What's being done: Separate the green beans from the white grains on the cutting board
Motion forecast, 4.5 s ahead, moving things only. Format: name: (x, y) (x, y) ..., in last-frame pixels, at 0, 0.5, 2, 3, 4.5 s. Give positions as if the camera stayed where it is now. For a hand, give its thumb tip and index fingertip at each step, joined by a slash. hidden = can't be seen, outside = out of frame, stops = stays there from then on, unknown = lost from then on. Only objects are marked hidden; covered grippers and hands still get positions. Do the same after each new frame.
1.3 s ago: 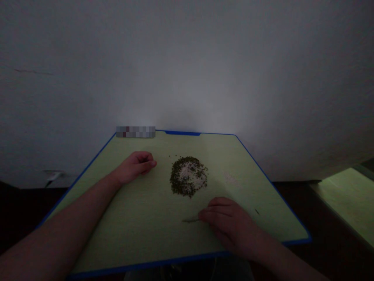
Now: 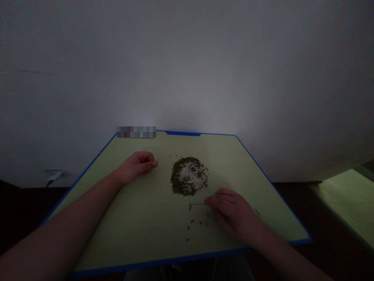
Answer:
clear plastic scraper: (199, 205) (195, 218) (196, 241) (194, 245) (203, 208)
right hand: (216, 210)/(203, 204) (216, 226)/(199, 221) (212, 234)/(197, 231) (210, 238)/(193, 231) (217, 230)/(205, 219)

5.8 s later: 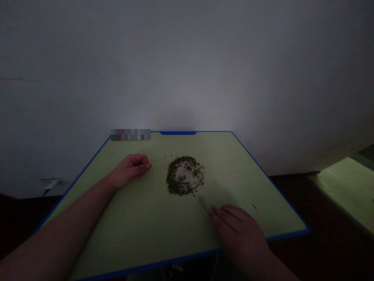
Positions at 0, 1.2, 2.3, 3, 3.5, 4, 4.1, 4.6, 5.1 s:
clear plastic scraper: (206, 205) (177, 237) (199, 199) (203, 195) (221, 189) (223, 183) (226, 183) (220, 180) (223, 176)
right hand: (220, 222)/(208, 214) (188, 254)/(181, 253) (210, 217)/(201, 211) (209, 212)/(203, 207) (229, 206)/(221, 199) (229, 198)/(223, 194) (233, 196)/(226, 192) (224, 195)/(218, 191) (225, 189)/(219, 186)

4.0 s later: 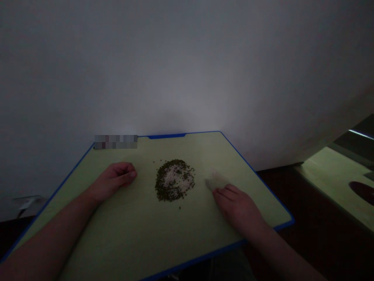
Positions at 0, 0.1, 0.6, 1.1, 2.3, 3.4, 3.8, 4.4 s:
clear plastic scraper: (212, 185) (215, 184) (210, 182) (212, 177) (208, 177) (203, 187) (196, 182) (165, 147)
left hand: (136, 173)/(128, 181) (135, 173)/(128, 181) (134, 173)/(127, 181) (135, 173)/(128, 181) (136, 174)/(128, 181) (134, 174)/(128, 181) (134, 173)/(127, 181) (125, 162)/(126, 177)
right hand: (219, 199)/(213, 195) (222, 198)/(216, 193) (214, 197)/(208, 193) (214, 190)/(209, 188) (211, 190)/(206, 190) (217, 195)/(210, 194) (211, 188)/(201, 181) (171, 143)/(166, 143)

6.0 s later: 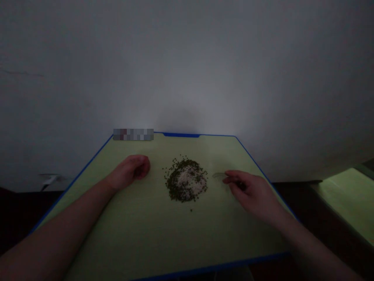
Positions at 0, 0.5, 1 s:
clear plastic scraper: (221, 176) (224, 172) (209, 177)
right hand: (232, 184)/(224, 173) (229, 175)/(223, 161) (216, 180)/(206, 167)

